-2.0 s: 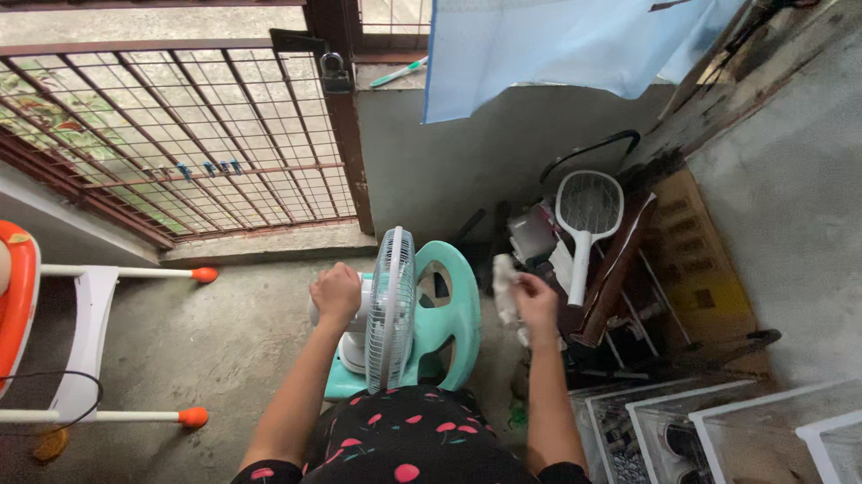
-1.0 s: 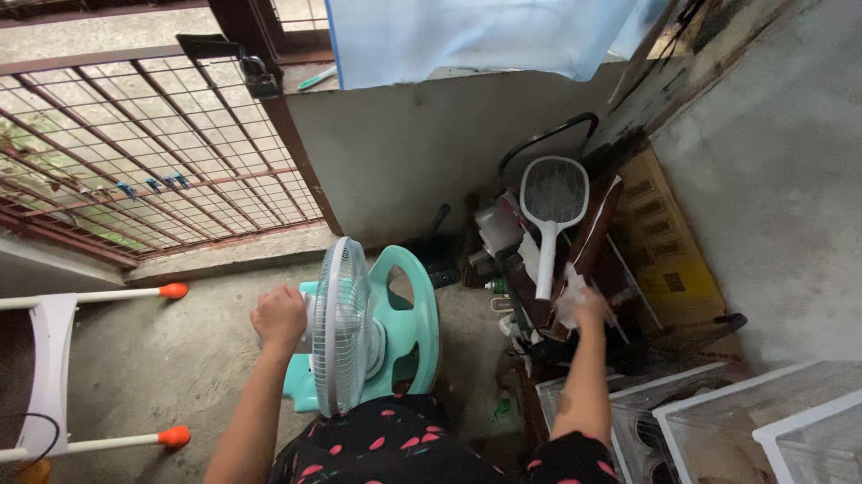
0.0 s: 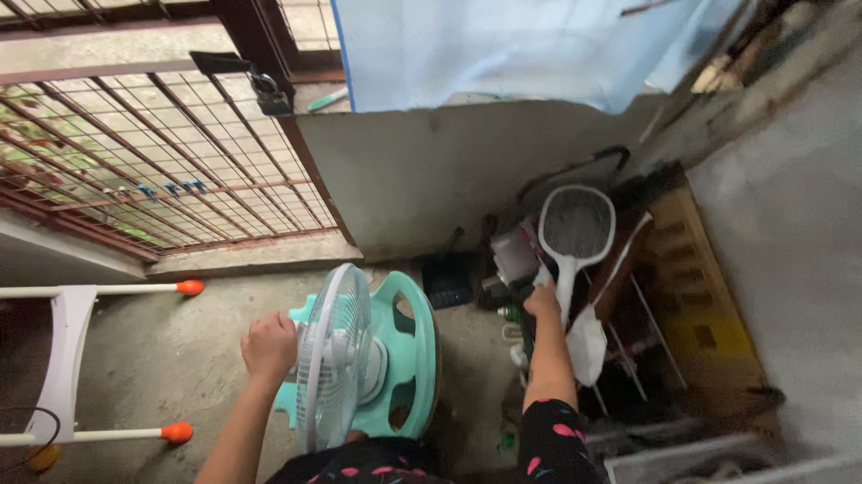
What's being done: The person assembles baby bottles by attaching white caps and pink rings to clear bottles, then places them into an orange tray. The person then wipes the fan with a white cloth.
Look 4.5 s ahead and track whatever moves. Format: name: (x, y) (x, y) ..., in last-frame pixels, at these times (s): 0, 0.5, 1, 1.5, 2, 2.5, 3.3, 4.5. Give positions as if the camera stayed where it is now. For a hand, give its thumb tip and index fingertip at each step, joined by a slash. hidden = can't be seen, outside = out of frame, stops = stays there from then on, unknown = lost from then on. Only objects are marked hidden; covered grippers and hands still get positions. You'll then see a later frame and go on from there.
white cloth sheet: (543, 277) (544, 289) (556, 256) (525, 275) outside (411, 327) (355, 295) (328, 377)
left hand: (283, 315)/(279, 322) (286, 315)/(284, 323) (289, 314)/(287, 322) (298, 316)/(297, 324) (299, 311)/(297, 317) (299, 311)/(299, 319) (307, 314)/(303, 319) (310, 324)/(306, 323)
right hand: (526, 295)/(537, 282) (534, 299)/(543, 292) (566, 257)/(574, 251) (547, 291)/(540, 285) outside (408, 316)/(410, 297) (339, 287)/(338, 268) (304, 390)/(311, 352)

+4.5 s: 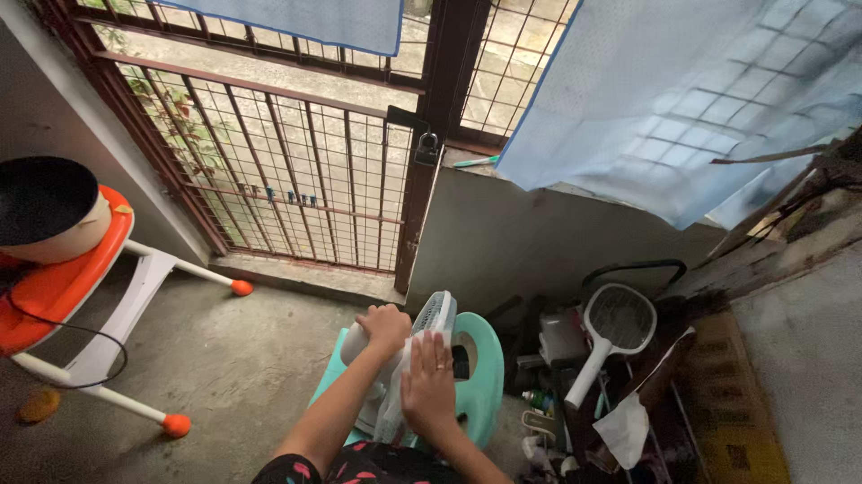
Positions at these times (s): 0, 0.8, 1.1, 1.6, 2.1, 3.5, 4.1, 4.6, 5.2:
white cloth sheet: (401, 376) (422, 328) (422, 329) (428, 297) (425, 320) (430, 304) (424, 329) (433, 308) (433, 301)
left hand: (401, 320)/(396, 320) (401, 309)/(393, 311) (402, 305)/(395, 307) (401, 306)/(393, 310) (405, 302)/(397, 304) stops
right hand: (405, 372)/(418, 339) (427, 319)/(440, 296) (413, 339)/(432, 305) (431, 284)/(434, 274) (418, 325)/(426, 305) (435, 297)/(436, 279) (431, 322)/(433, 306) (445, 300)/(446, 283) (440, 292)/(445, 274)

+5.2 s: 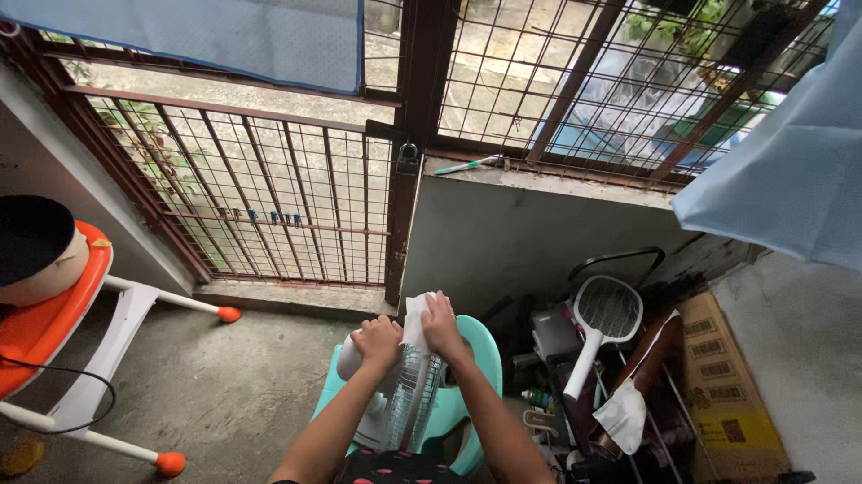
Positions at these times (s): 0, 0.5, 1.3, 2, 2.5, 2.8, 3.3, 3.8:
white cloth sheet: (418, 321) (418, 336) (422, 326) (428, 326) (424, 325) (439, 316) (434, 294) (386, 207)
left hand: (394, 322)/(384, 326) (399, 325)/(389, 326) (398, 330)/(389, 332) (402, 330)/(392, 333) (398, 328)/(389, 329) (410, 326)/(401, 326) (408, 311)/(400, 315) (364, 252)/(364, 257)
right hand: (424, 312)/(428, 294) (414, 343)/(426, 312) (416, 336)/(426, 311) (421, 331)/(436, 305) (423, 329)/(429, 309) (438, 322)/(439, 306) (442, 290)/(438, 285) (391, 207)/(391, 198)

